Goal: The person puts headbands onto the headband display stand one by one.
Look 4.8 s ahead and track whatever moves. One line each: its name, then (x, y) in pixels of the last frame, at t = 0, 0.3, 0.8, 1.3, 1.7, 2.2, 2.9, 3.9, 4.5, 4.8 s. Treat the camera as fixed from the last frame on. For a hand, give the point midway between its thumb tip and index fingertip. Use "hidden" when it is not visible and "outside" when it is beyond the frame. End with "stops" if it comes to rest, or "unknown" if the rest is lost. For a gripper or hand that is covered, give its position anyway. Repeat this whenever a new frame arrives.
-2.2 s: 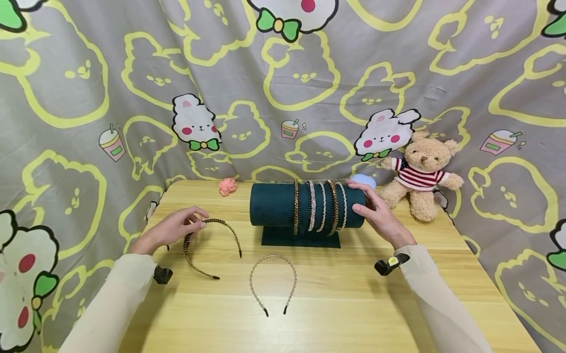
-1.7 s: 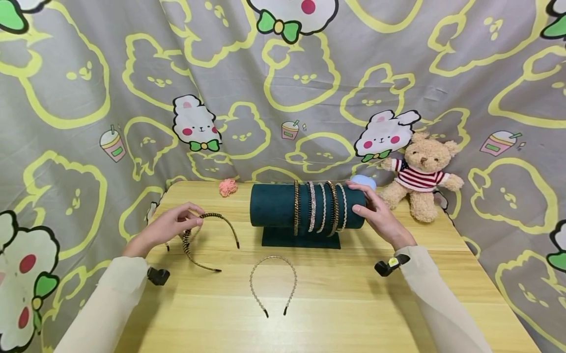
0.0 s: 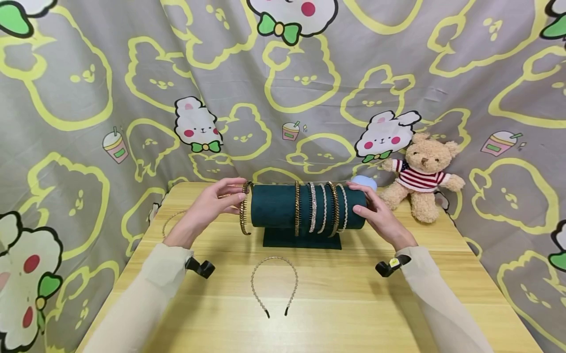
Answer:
dark brown beaded headband: (244, 208) (247, 208) (254, 207) (255, 208) (260, 208) (274, 208) (284, 208) stops
left hand: (245, 189) (250, 186) (256, 189) (254, 191) (261, 192) (275, 193) (285, 194) (237, 199) (247, 242) (260, 254)

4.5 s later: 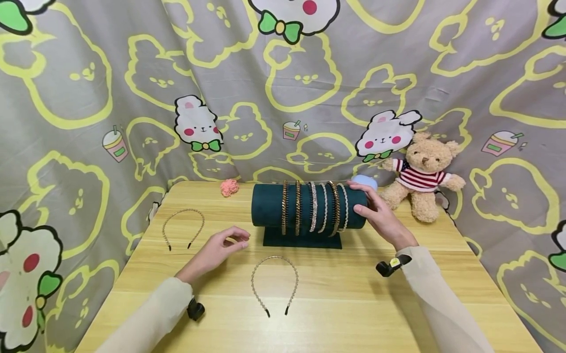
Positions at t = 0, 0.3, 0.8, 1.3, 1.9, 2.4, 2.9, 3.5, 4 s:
pale twisted beaded headband: (274, 281) (274, 281) (274, 281) (274, 281) (268, 282) (257, 280) (239, 271) (225, 246) (219, 221)
left hand: (248, 241) (260, 254) (269, 258) (270, 261) (265, 259) (251, 259) (230, 250) (215, 228) (215, 208)

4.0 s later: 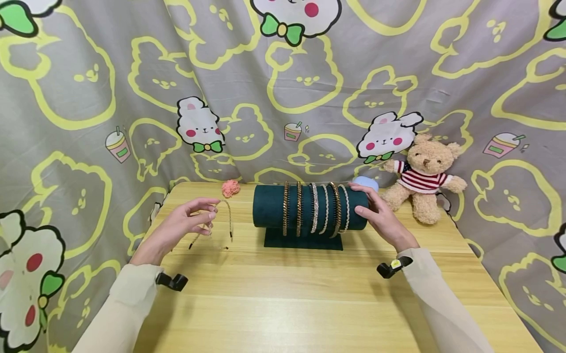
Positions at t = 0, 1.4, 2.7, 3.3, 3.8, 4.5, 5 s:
pale twisted beaded headband: (220, 222) (249, 205) (255, 206) (255, 207) (256, 206) (270, 207) (277, 207)
left hand: (216, 209) (250, 191) (257, 190) (255, 193) (257, 198) (273, 199) (280, 199)

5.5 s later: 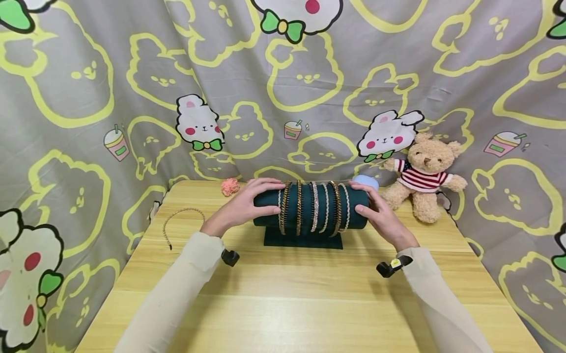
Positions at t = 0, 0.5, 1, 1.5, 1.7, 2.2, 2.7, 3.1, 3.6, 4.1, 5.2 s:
left hand: (283, 198) (287, 198) (289, 198) (289, 197) (289, 197) (289, 198) (286, 198) (276, 191) (221, 184) (186, 192) (174, 216)

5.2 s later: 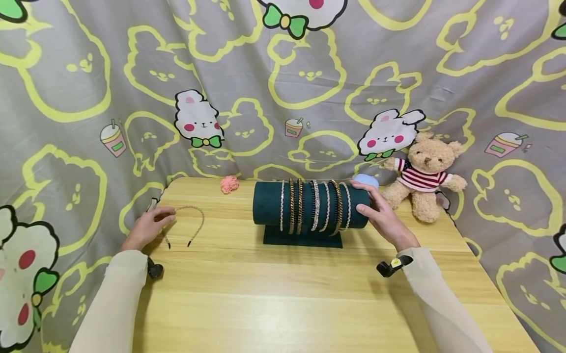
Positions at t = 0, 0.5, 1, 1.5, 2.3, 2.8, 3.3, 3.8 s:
thin gold beaded headband: (183, 224) (188, 229) (190, 233) (186, 234) (185, 237) (189, 233) (195, 221) (205, 206)
left hand: (173, 214) (176, 218) (176, 220) (172, 219) (169, 225) (173, 215) (184, 206) (198, 194)

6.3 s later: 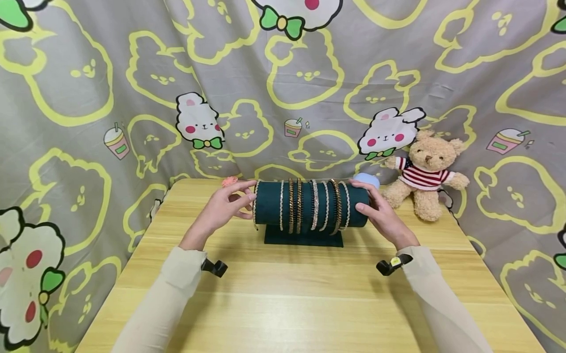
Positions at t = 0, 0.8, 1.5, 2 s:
thin gold beaded headband: (255, 204) (256, 203) (268, 204) (272, 205)
left hand: (255, 189) (257, 192) (269, 195) (273, 195)

